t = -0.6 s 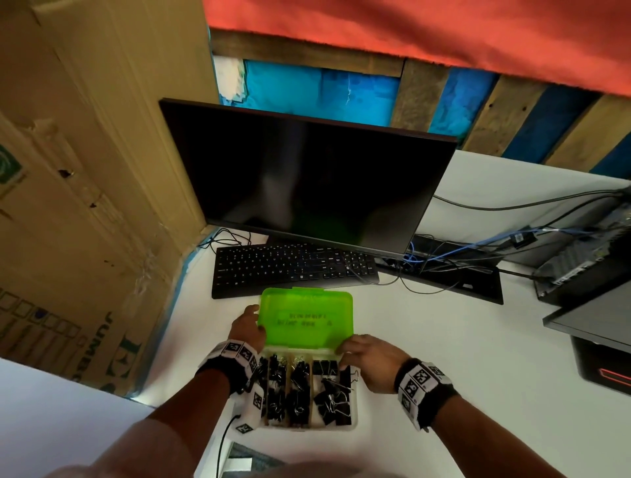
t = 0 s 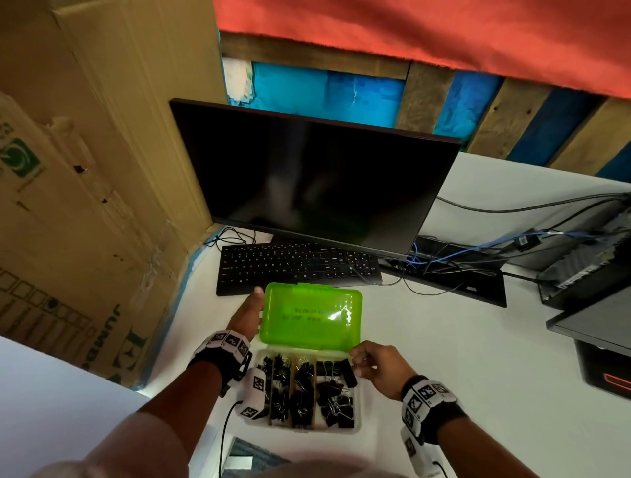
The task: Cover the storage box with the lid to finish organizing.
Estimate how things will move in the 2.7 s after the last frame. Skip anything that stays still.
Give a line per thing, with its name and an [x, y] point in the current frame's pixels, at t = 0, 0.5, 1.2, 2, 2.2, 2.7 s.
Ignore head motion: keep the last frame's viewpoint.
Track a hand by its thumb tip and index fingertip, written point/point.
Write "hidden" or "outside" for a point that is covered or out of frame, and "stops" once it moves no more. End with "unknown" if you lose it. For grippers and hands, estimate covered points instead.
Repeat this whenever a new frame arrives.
green storage box lid: [312, 316] [309, 369] [318, 384] [323, 379] [322, 380] [325, 375]
left hand: [256, 284]/[260, 293] [263, 351]/[265, 355] [273, 385]/[262, 382] [301, 446]/[315, 408] [317, 448]/[312, 409] [311, 439]/[313, 402]
right hand: [361, 371]/[352, 359] [373, 393]/[363, 382] [341, 455]/[318, 414] [340, 418]/[324, 401] [349, 453]/[325, 417] [349, 456]/[327, 421]

